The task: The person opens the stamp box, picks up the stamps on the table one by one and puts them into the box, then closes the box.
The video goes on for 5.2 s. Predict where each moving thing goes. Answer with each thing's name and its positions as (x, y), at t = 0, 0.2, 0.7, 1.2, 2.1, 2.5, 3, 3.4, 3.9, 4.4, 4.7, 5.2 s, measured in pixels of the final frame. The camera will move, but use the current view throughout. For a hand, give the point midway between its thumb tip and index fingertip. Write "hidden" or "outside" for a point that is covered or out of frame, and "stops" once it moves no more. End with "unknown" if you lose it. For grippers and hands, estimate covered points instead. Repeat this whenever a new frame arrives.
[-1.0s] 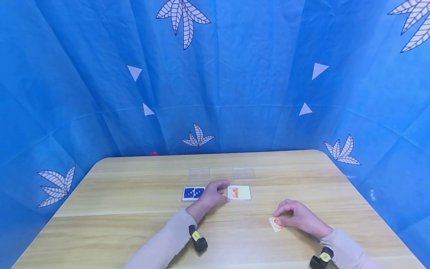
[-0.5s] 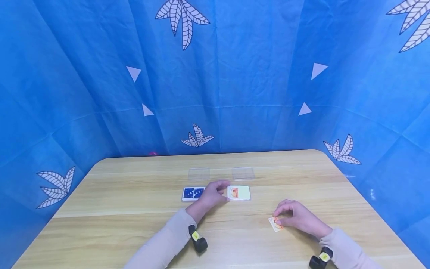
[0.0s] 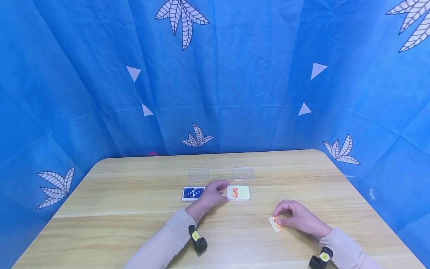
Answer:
orange patterned stamp: (276, 223) (276, 223) (275, 222) (274, 217) (258, 195) (247, 190) (245, 191) stops
right hand: (273, 220) (273, 220) (272, 219) (272, 216) (257, 194) (246, 189) (243, 189) (243, 189) (242, 189) (241, 189) (242, 188) (243, 180)

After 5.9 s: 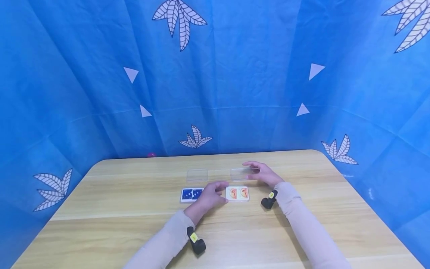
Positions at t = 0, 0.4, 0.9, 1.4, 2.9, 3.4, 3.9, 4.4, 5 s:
clear plastic box lid: (241, 174) (241, 174) (241, 175) (242, 175) (243, 185) (239, 189) (237, 192) stops
right hand: (242, 171) (242, 173) (241, 174) (242, 175) (244, 187) (241, 189) (240, 192) stops

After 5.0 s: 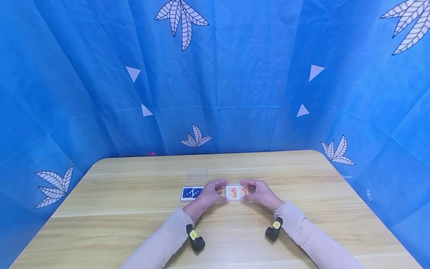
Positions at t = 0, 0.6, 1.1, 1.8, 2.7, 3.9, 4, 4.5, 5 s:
left hand: (226, 191) (226, 191) (226, 191) (225, 189) (223, 189) (223, 189) (223, 189) (224, 189) (212, 179)
right hand: (239, 191) (239, 192) (238, 192) (236, 191) (243, 190) (242, 190) (242, 189) (244, 189) (237, 181)

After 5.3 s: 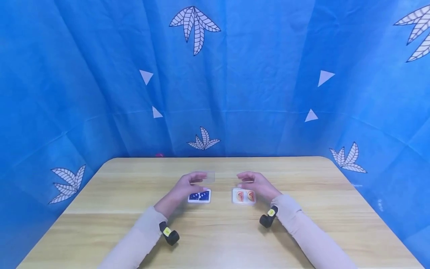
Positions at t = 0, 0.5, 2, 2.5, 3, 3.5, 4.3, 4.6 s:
left hand: (203, 181) (189, 187) (187, 193) stops
right hand: (236, 181) (220, 176) (208, 176) stops

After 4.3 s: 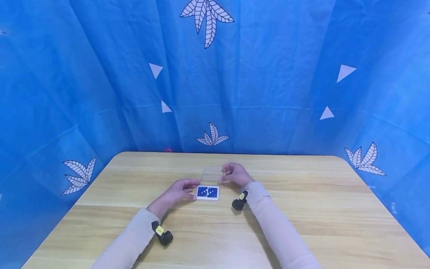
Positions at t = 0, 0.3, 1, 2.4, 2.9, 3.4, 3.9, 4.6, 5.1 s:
clear plastic box lid: (213, 176) (214, 176) (216, 179) (208, 191) stops
right hand: (218, 174) (219, 175) (223, 176) (214, 191) (212, 192) stops

